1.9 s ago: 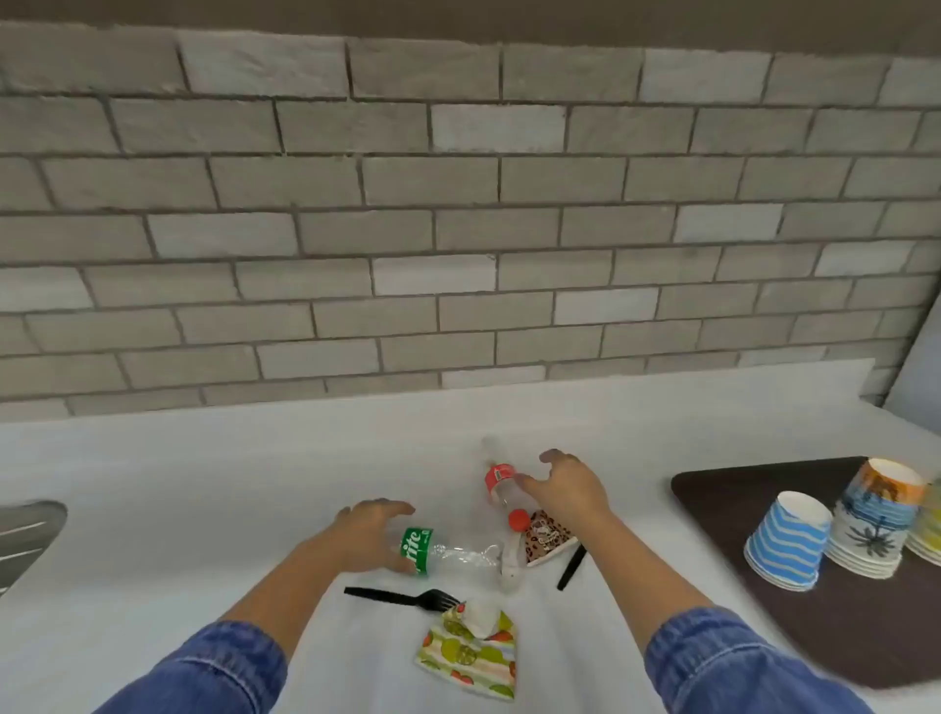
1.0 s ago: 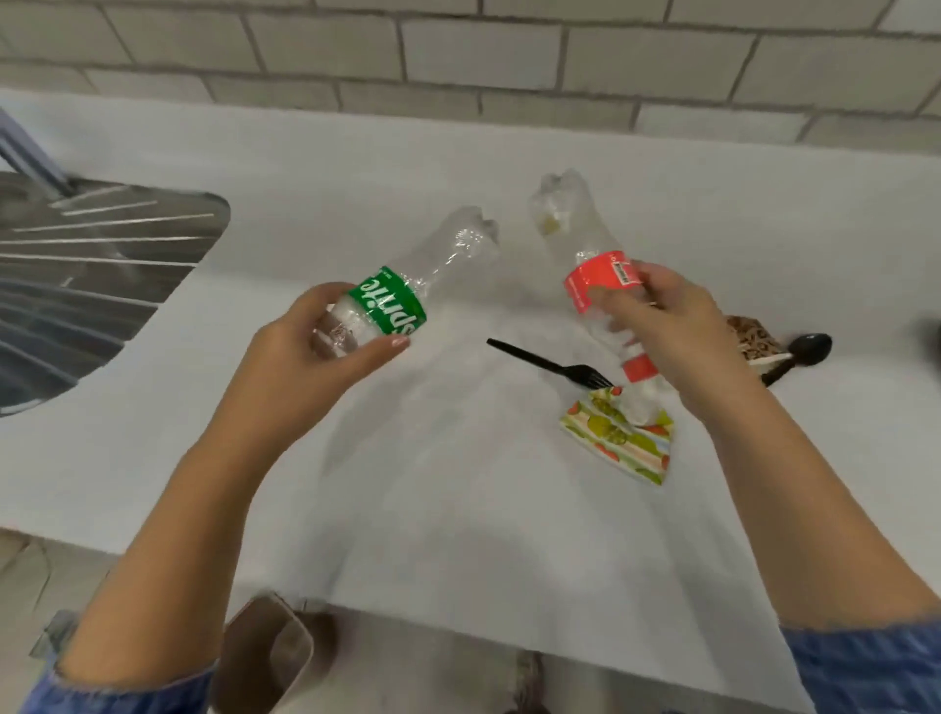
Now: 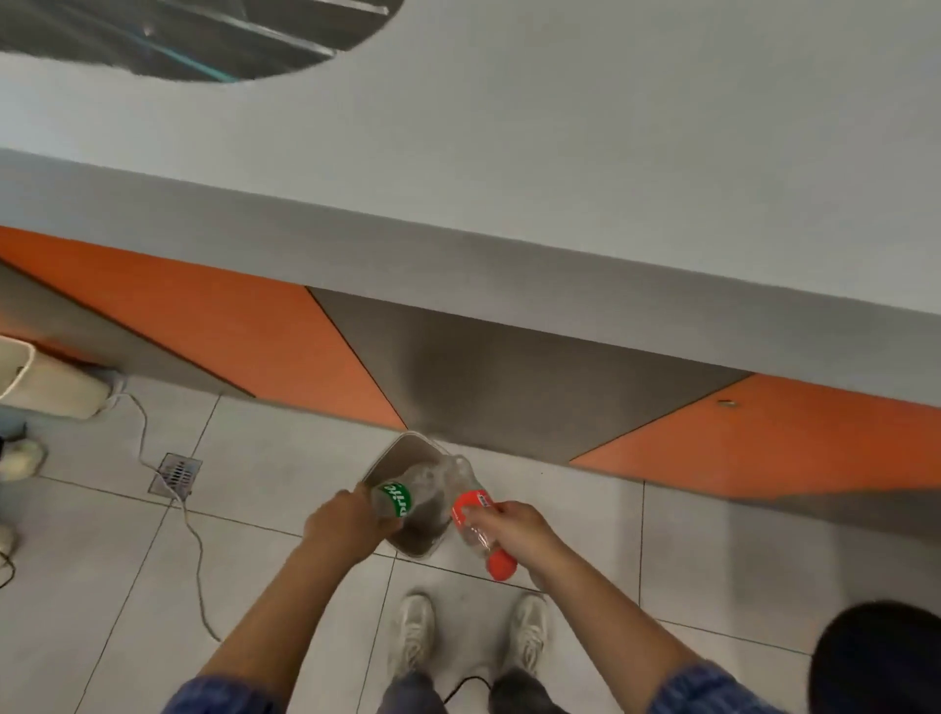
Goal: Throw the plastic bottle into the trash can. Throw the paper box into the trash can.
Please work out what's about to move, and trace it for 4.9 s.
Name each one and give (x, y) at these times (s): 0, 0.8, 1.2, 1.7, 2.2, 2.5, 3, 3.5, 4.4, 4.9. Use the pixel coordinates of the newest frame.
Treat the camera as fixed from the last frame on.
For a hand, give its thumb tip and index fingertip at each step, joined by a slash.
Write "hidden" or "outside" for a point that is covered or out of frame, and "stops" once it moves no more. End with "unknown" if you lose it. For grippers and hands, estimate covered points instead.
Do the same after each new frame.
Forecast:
clear Sprite bottle with green label: (409, 490) (447, 485) stops
small brown trash can: (410, 493) (416, 497) (453, 491) (459, 485) stops
flattened fruit-print paper cup: outside outside outside outside outside outside outside outside (586, 390) (453, 461)
flattened leopard-print paper cup: outside outside outside outside outside outside outside outside (656, 348) (508, 463)
left hand: (405, 518)/(364, 498) (394, 492)/(372, 486) (421, 503)/(406, 494) (439, 490)/(432, 466) (849, 344)/(849, 349) outside outside outside (606, 378)/(623, 310) (466, 463)/(445, 443)
right hand: (461, 512)/(470, 528) (446, 508)/(467, 504) (496, 507)/(502, 494) (502, 484)/(515, 467) (888, 317)/(890, 316) outside outside outside (766, 310)/(801, 218) (504, 458)/(511, 434)

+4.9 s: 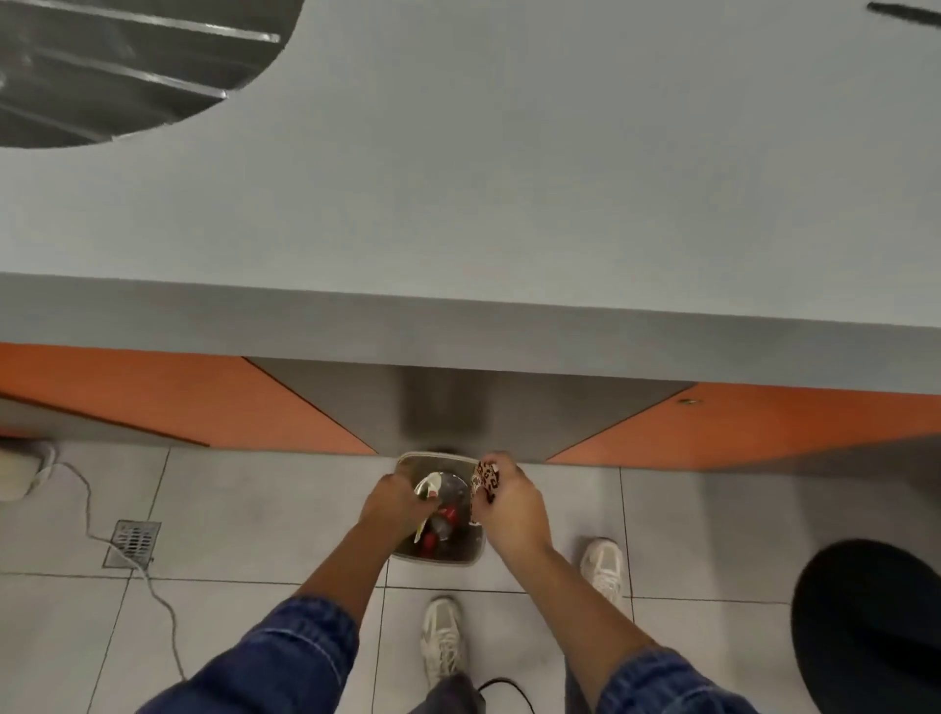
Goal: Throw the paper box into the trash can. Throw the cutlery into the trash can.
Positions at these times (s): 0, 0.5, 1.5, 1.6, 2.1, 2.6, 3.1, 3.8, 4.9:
flattened leopard-print paper cup: (485, 480) hidden hidden hidden hidden hidden (449, 480) (449, 480) hidden
black plastic fork: (915, 15) (915, 15) outside outside outside outside (875, 48) (410, 481) hidden
white plastic spoon: outside outside outside outside outside outside outside (479, 511) hidden
white plastic soup spoon: outside outside outside outside outside outside outside (414, 547) hidden
black plastic spoon: outside outside outside outside outside outside outside (480, 541) hidden
left hand: (441, 495)/(416, 475) (463, 458)/(466, 431) outside outside outside outside (936, 80)/outside (412, 513)/(420, 506) (615, 496)/(624, 484)
right hand: (479, 486)/(483, 458) (456, 472)/(471, 428) outside outside outside outside outside (474, 541)/(474, 553) (674, 514)/(667, 517)

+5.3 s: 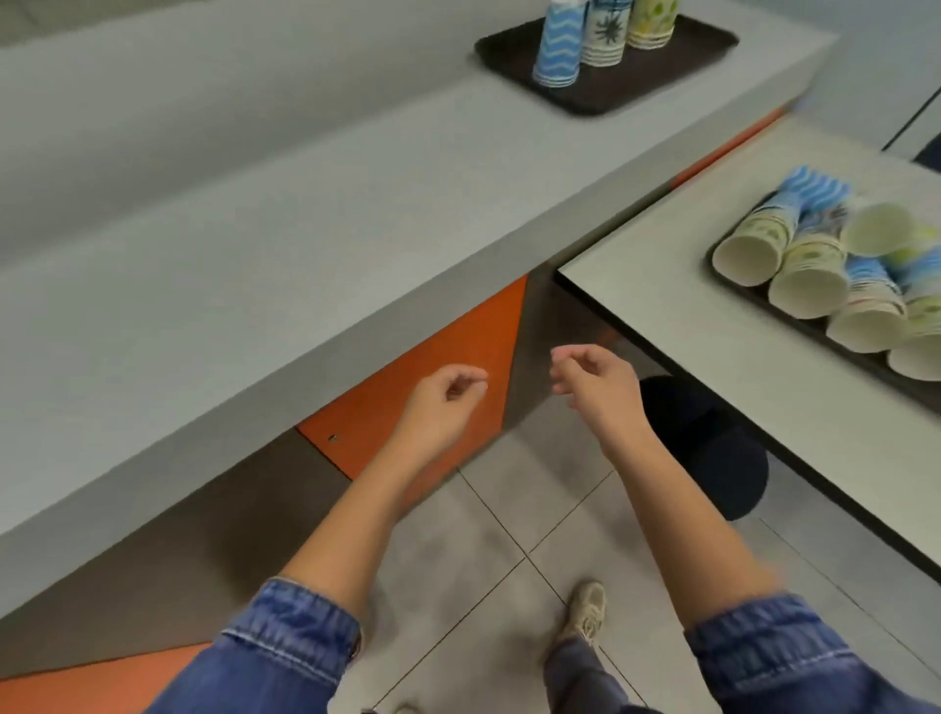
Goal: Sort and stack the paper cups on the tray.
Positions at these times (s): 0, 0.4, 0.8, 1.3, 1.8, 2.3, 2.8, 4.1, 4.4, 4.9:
single blue wave paper cup: (878, 230) (878, 230) (878, 230) (878, 230) (893, 228) (903, 211) (892, 188) (811, 197) stops
stack of blue wave paper cups: (784, 205) (784, 205) (784, 205) (784, 205) (784, 205) (785, 208) (794, 152) (870, 91) (899, 67) (917, 105)
stack of palm-print paper cups: (770, 222) (770, 222) (770, 222) (770, 222) (770, 222) (769, 229) (766, 186) (805, 151) (807, 145) (769, 121)
stack of lemon-print paper cups: (751, 252) (751, 252) (751, 252) (751, 252) (751, 252) (755, 254) (755, 214) (796, 165) (787, 168) (740, 167)
left hand: (484, 380)/(490, 372) (716, 263)/(721, 260) (788, 186)/(787, 187) (785, 176)/(779, 179) (806, 227)/(736, 237) (798, 246)/(742, 245) (782, 212)/(755, 210) (834, 169)/(798, 145) (824, 175)/(784, 149) (777, 169)/(739, 154)
right hand: (559, 356)/(548, 356) (807, 259)/(804, 256) outside (907, 186)/(920, 232) (902, 200)/(897, 243) (925, 194)/(883, 232) (891, 184)/(880, 202) (883, 64)/(905, 66) (906, 46)/(932, 49) (897, 104)/outside

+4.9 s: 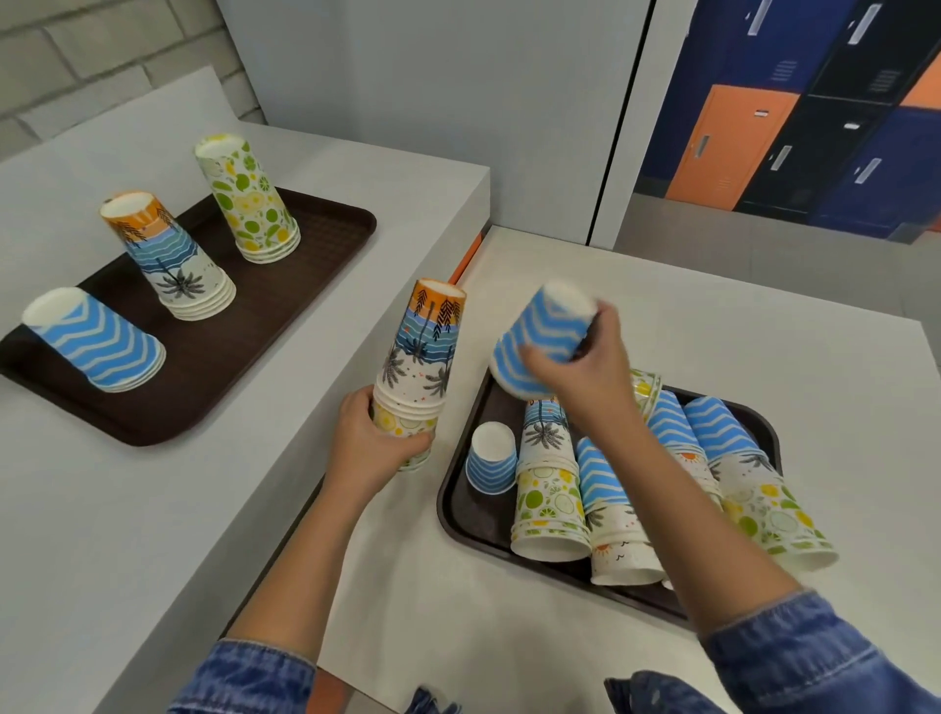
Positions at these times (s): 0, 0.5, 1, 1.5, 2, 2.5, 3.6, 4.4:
stack of blue wave paper cups: (544, 339) (482, 458) (489, 475) stops
stack of palm-print paper cups: (421, 347) (426, 327) (469, 317) (483, 322) (494, 325) (525, 292) (504, 378) (525, 370)
stack of lemon-print paper cups: (401, 434) (410, 417) (447, 407) (452, 404) (456, 398) (457, 381) (446, 357) (492, 396)
left hand: (439, 437)/(402, 400) (446, 418)/(408, 374) (480, 409)/(439, 357) (482, 411)/(449, 358) (485, 410)/(454, 349) (470, 424)/(433, 364) (473, 387)/(427, 347) (502, 433)/(479, 382)
right hand: (520, 350)/(566, 306) (462, 486)/(487, 415) (445, 339)/(491, 278) (459, 339)/(499, 288) (459, 349)/(501, 302) (491, 308)/(528, 279) (492, 397)/(519, 353) (516, 379)/(528, 336)

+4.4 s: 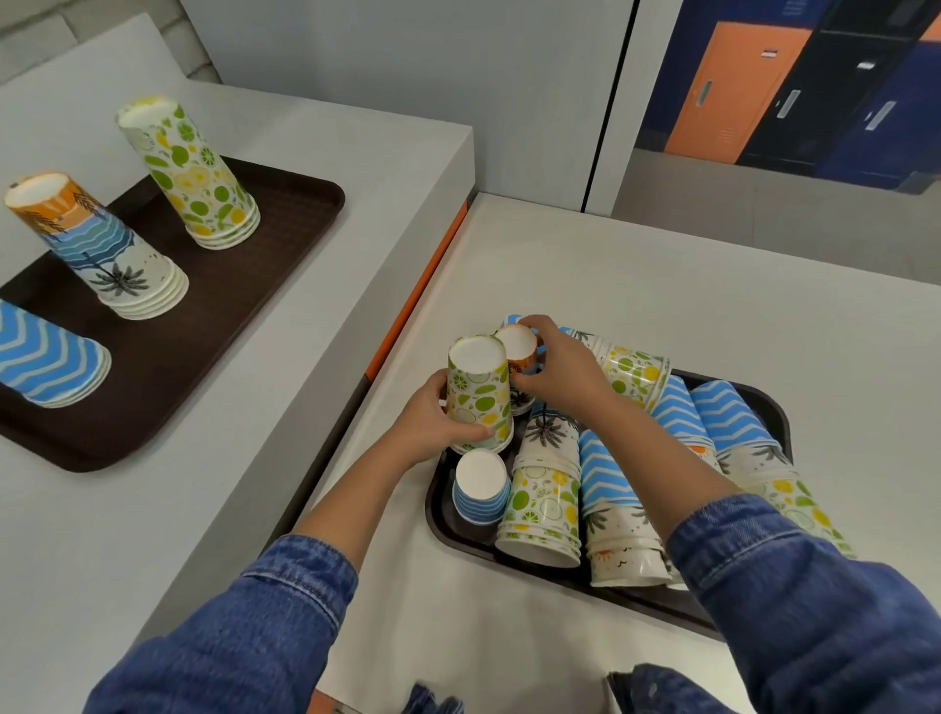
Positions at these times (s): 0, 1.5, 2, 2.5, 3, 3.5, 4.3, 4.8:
stack of lemon-print paper cups: (479, 393) (534, 451) (534, 451) (534, 451) (534, 451) (534, 451) (534, 451) hidden
stack of palm-print paper cups: (548, 439) (548, 439) (548, 439) (624, 424) (682, 408) (594, 316) (421, 268) (461, 267)
stack of lemon-print paper cups: (541, 514) (541, 514) (541, 514) (541, 514) (563, 482) (556, 428) (498, 385) (510, 427)
left hand: (493, 431)/(466, 373) (593, 425)/(565, 388) (575, 427)/(533, 383) (598, 435)/(544, 381) (616, 385)/(557, 339) (554, 275)/(505, 267) (437, 242)/(373, 221) (481, 257)/(415, 215)
right hand: (506, 371)/(518, 321) (623, 456)/(642, 439) (635, 454)/(656, 434) (612, 471)/(635, 489) (569, 479)/(636, 513) (553, 465)/(575, 424) (480, 439)/(515, 357) (493, 475)/(512, 394)

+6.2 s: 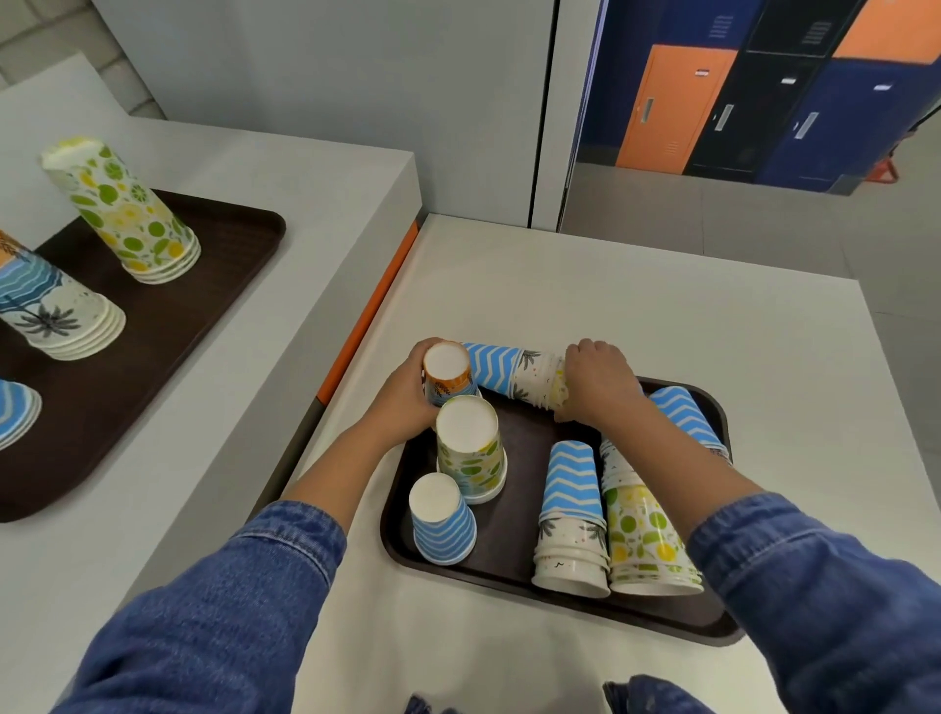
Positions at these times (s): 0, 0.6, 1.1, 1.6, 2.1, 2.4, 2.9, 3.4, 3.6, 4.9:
stack of blue wave paper cups: (491, 367) (489, 355) (499, 260) (480, 212) (329, 235) (408, 489) (449, 495) stops
stack of palm-print paper cups: (534, 377) (534, 374) (538, 322) (514, 319) (532, 299) (542, 301) (543, 320) (547, 320) (550, 326) (454, 347)
stack of lemon-print paper cups: (562, 386) (562, 389) (565, 366) (536, 387) (557, 409) (559, 420) (563, 436) (568, 450) (567, 451) (497, 407)
left hand: (474, 402)/(452, 343) (464, 414)/(451, 342) (485, 263)/(440, 260) (518, 219)/(477, 203) (378, 241)/(334, 217) (453, 500)/(400, 458) (480, 520)/(433, 460) (538, 372)/(474, 295) (603, 349)/(538, 279) (488, 363)/(449, 309)
right hand: (553, 410)/(572, 355) (556, 413)/(573, 366) (537, 375)/(563, 334) (512, 392)/(538, 337) (530, 414)/(560, 358) (533, 424)/(566, 362) (534, 442)/(570, 377) (541, 452)/(572, 386) (542, 452)/(572, 388) (482, 448)/(508, 377)

